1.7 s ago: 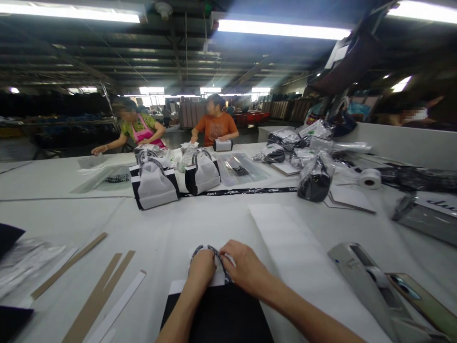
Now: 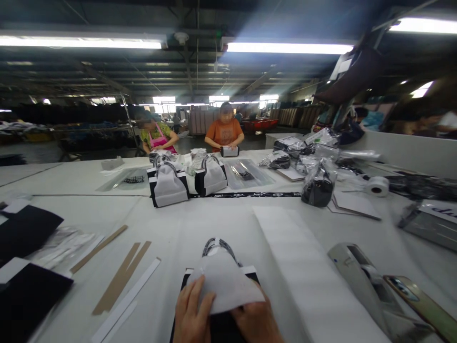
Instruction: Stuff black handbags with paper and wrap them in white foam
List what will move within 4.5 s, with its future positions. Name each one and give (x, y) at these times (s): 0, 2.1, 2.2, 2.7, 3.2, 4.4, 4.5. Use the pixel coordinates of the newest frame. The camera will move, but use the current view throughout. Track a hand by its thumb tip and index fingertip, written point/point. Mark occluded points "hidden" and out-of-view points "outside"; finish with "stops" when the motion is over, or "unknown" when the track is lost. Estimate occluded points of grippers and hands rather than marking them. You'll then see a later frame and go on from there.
black handbag: (220, 307) (215, 318) (214, 325) (212, 335) (216, 342) (214, 335) (214, 337)
white foam wrapping sheet: (221, 283) (214, 306) (214, 307) (214, 331) (218, 329) outside (217, 341)
left hand: (200, 305)/(212, 294) (219, 341)/(226, 332) outside/(227, 332) outside outside outside/(228, 331) outside/(229, 342)
right hand: (230, 290)/(232, 286) outside outside outside outside outside outside

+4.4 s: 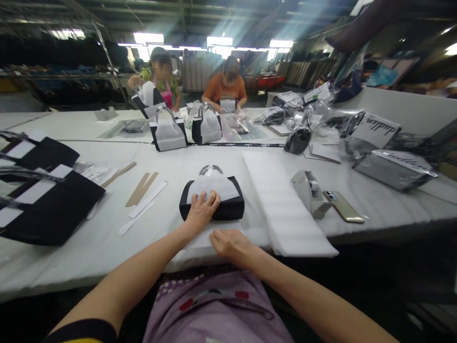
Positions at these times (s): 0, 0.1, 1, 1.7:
left hand: (213, 212)/(220, 196) (215, 214)/(221, 199) (208, 203)/(208, 202) (201, 194)/(203, 196)
right hand: (216, 239)/(216, 241) (218, 228)/(216, 229) (213, 198)/(219, 196) (214, 195)/(219, 196)

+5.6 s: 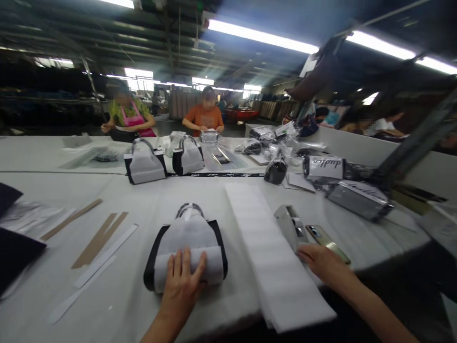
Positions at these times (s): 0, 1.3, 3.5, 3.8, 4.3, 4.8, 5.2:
white foam wrapping sheet: (189, 250) (186, 243) (187, 248) (187, 250) (187, 247) (187, 250) (167, 248)
left hand: (200, 274)/(204, 252) (201, 270)/(206, 250) (215, 263)/(216, 246) (214, 263)/(216, 246) (216, 251)/(217, 236) (165, 269)/(162, 254) (157, 256)/(156, 242)
right hand: (295, 251)/(296, 259) (204, 243)/(200, 237) unknown

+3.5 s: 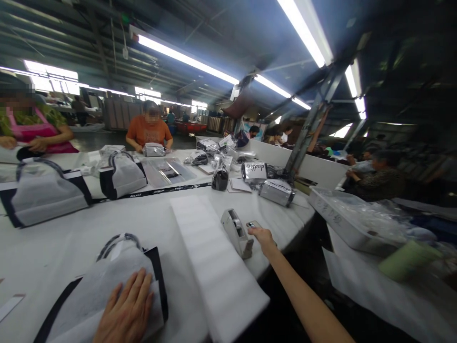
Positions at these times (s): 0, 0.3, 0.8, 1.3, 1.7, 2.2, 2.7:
black handbag: (107, 297) (108, 300) (106, 300) (106, 298) (91, 300) (84, 295) (88, 289)
white foam wrapping sheet: (107, 295) (108, 298) (106, 295) (104, 299) (58, 315) (81, 302) (87, 296)
left hand: (149, 298)/(151, 275) (149, 298)/(152, 276) (148, 284)/(151, 264) outside/(57, 325) (46, 332)/(46, 310) (31, 327)/(39, 303) (49, 326)/(29, 304)

